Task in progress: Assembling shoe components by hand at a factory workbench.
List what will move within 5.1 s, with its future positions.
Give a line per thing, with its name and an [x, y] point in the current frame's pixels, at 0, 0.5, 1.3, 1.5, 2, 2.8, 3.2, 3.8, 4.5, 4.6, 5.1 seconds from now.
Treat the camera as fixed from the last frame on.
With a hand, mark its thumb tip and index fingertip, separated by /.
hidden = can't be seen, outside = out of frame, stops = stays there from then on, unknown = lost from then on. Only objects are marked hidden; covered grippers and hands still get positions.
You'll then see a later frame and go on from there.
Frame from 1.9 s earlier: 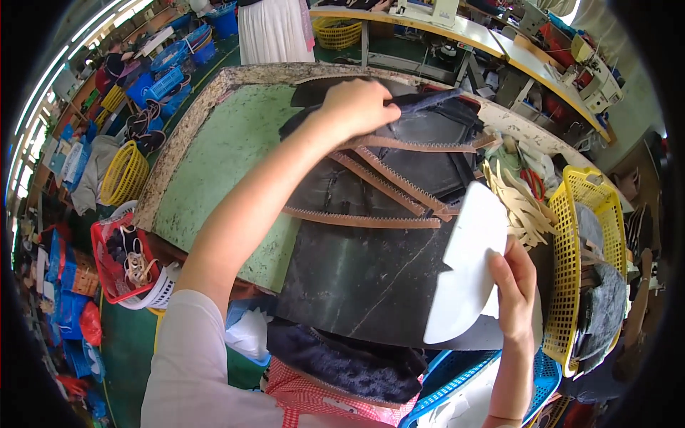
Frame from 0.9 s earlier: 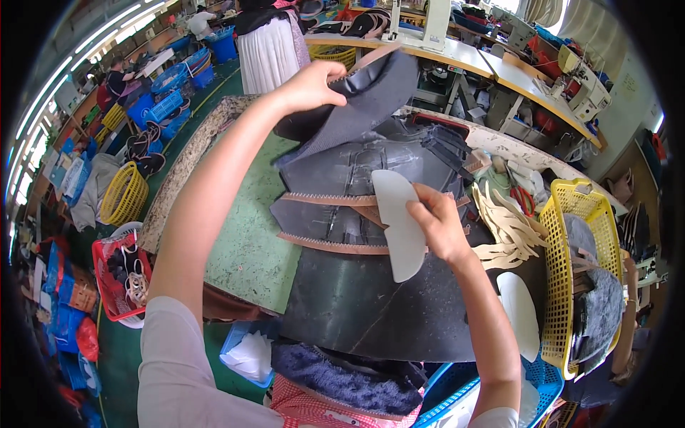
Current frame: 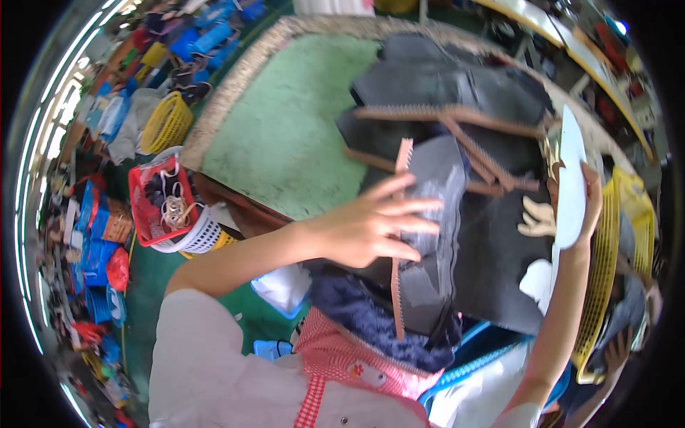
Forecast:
white notched heel stiffener: [572, 180] [519, 336] [508, 293] [511, 291] [480, 325] [455, 307] [476, 273] [437, 316] [412, 305] stops
dark fur-lined shoe upper with brown trim: [430, 235] [465, 261] [499, 259] [503, 261] [476, 304] [427, 316] [433, 295] [418, 290] stops
left hand: [394, 247]/[408, 250] [438, 279]/[432, 277] [482, 275]/[486, 277] [483, 289]/[488, 279] [444, 320]/[450, 308] [456, 297]/[454, 282] [459, 266]/[441, 255] [433, 332]/[437, 329] [536, 225]/[521, 235] [538, 227]/[524, 237] [530, 228]/[518, 229]
right hand: [583, 168]/[562, 159] [534, 318]/[503, 282] [513, 307]/[536, 276] [514, 304]/[536, 274] [533, 306]/[552, 302] [479, 310]/[492, 308] [514, 272]/[528, 271] [455, 273]/[451, 245] [544, 239]/[546, 230] [549, 237]/[550, 231] [566, 229]/[561, 228]

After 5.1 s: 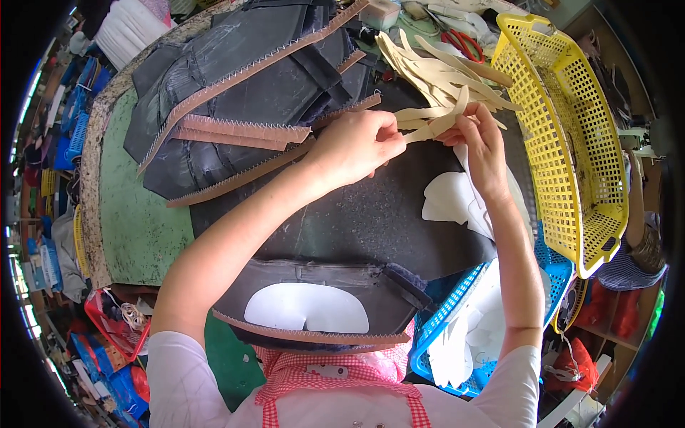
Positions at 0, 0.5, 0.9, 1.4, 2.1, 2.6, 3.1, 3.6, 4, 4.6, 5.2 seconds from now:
beige wavy reinforcement strip: [437, 125] [444, 121] [440, 100] [444, 111] [447, 99] [448, 104] [463, 105] [456, 103] [441, 102] [453, 95] [369, 191]
left hand: [402, 141]/[387, 150] [397, 139]/[383, 133] [424, 109]/[425, 111] [417, 110]/[424, 116] [427, 101]/[429, 98] [422, 97]/[419, 99] [416, 96]/[414, 104] [410, 104]/[408, 107] [420, 97]/[423, 95] [425, 108]/[446, 81] [371, 193]/[387, 197]
right hand: [460, 112]/[452, 115] [472, 107]/[458, 106] [452, 112]/[452, 105] [447, 105]/[446, 104] [442, 103]/[445, 98] [446, 104]/[451, 104] [481, 99]/[476, 100] [490, 92]/[477, 92] [445, 119]/[463, 96] [452, 106]/[458, 105] [390, 193]/[388, 152]

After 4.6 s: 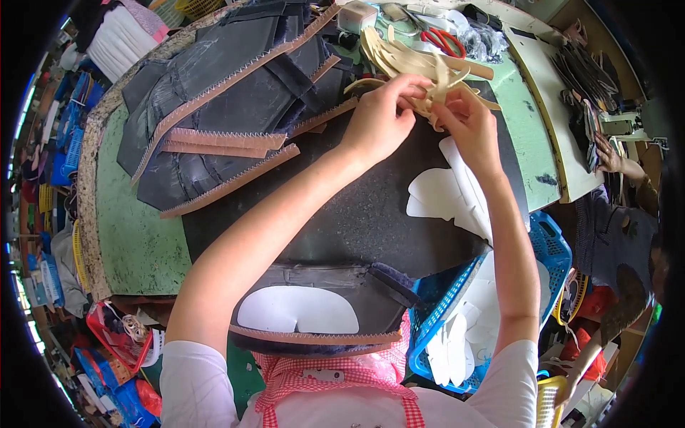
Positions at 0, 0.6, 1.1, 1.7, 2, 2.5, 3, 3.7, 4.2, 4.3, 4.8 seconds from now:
white notched heel stiffener: [298, 310] [298, 310] [298, 310] [298, 310] [298, 310] [298, 310] [298, 310] [326, 290] hidden hidden hidden
dark fur-lined shoe upper with brown trim: [311, 282] [311, 282] [317, 291] [295, 296] [299, 301] [312, 298] [319, 305] [306, 266] [306, 281] [297, 306] [282, 295]
beige wavy reinforcement strip: [435, 94] [353, 193] [388, 247] [288, 281] [301, 288] [320, 283] [321, 285] [306, 257] hidden hidden hidden
left hand: [406, 109]/[426, 81] [351, 194]/[369, 198] [274, 323]/[284, 296] [283, 329]/[288, 323] [277, 321]/[282, 312] [282, 331]/[301, 293] [322, 333]/[337, 300] [294, 313]/[310, 291] [318, 327]/[323, 308] [316, 330]/[323, 310] [242, 265]/[247, 249]
right hand: [434, 105]/[440, 103] [369, 193]/[367, 154] [380, 248]/[391, 273] [287, 286]/[290, 282] [304, 296]/[306, 289] [358, 284]/[365, 276] [402, 279]/[409, 270] [361, 312]/[350, 292] [353, 289]/[342, 278] [356, 304]/[349, 299] [338, 306]/[303, 271]

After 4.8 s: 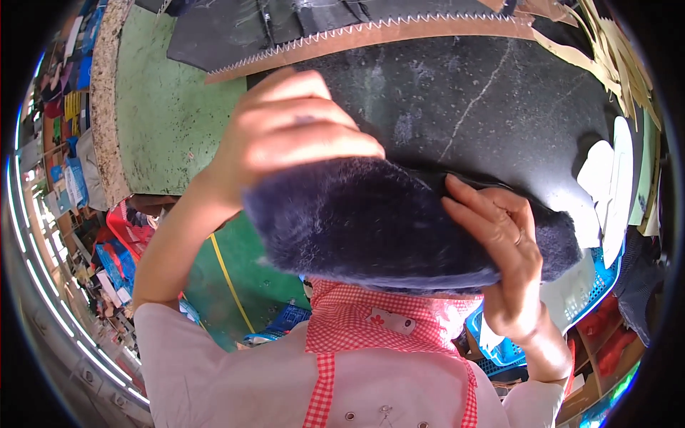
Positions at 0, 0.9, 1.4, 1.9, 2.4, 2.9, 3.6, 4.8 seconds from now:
dark fur-lined shoe upper with brown trim: [396, 227] [417, 205] [433, 220] [399, 271] [397, 279] stops
white notched heel stiffener: hidden hidden hidden [624, 227] [617, 224] [608, 242] [632, 244] hidden
left hand: [349, 172]/[367, 148] [508, 264]/[537, 198] [450, 283]/[516, 242] [400, 314]/[430, 294] [578, 239]/[602, 228] [600, 213]/[611, 200] [624, 246]/[627, 220] [431, 249]/[469, 237]
right hand: [475, 265]/[451, 206] [557, 229]/[565, 186] [560, 236]/[549, 221] [503, 283]/[507, 269] [595, 251]/[620, 220] [590, 243]/[616, 226] unknown

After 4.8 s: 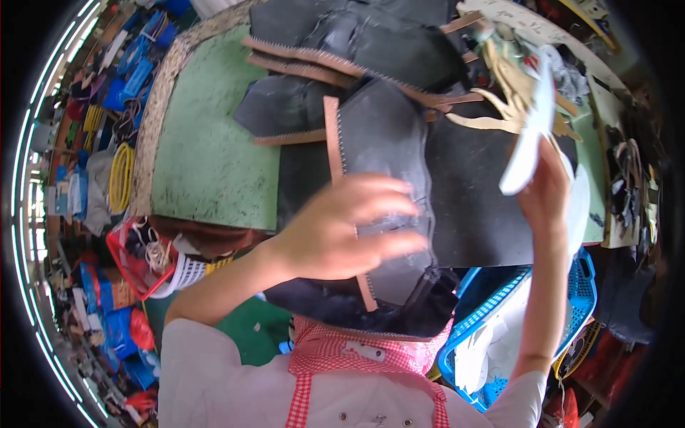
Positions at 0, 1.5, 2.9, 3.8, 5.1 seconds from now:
white notched heel stiffener: [533, 123] [489, 248] [437, 281] [399, 137] [419, 275]
dark fur-lined shoe upper with brown trim: [385, 182] [477, 212] [409, 297] [420, 183] [414, 249]
left hand: [380, 245]/[398, 229] [432, 264]/[432, 247] [420, 288]/[410, 269] [387, 192]/[386, 199] [478, 152]/[495, 126]
right hand: [540, 137]/[517, 133] [519, 262]/[530, 210] [459, 268]/[479, 258] [513, 211]/[551, 178] [558, 135]/[558, 134]

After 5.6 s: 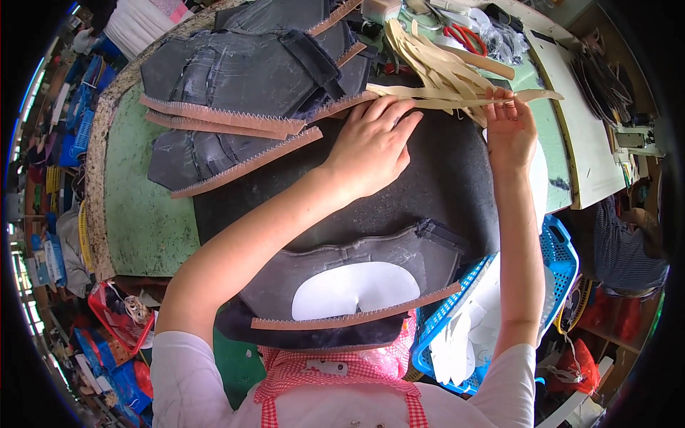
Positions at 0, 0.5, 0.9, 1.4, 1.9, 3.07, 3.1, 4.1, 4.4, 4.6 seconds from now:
white notched heel stiffener: [355, 291] [355, 291] [355, 291] [355, 291] [355, 291] [387, 286] [392, 280] [366, 278] hidden hidden
dark fur-lined shoe upper with brown trim: [353, 261] [353, 261] [353, 261] [354, 280] [348, 285] [369, 273] [368, 268] [324, 242] [326, 300] [315, 288]
beige wavy reinforcement strip: [487, 102] [503, 103] [557, 112] [319, 278] [328, 266] [349, 250] [342, 249] [339, 242] hidden hidden
right hand: [517, 99]/[509, 94] [532, 101]/[526, 96] [558, 104]/[543, 101] [336, 272]/[337, 266] [338, 263]/[341, 256] [421, 258]/[433, 228] [405, 283]/[419, 239] [370, 230]/[370, 195] [382, 300]/[371, 287] [369, 300]/[353, 269]

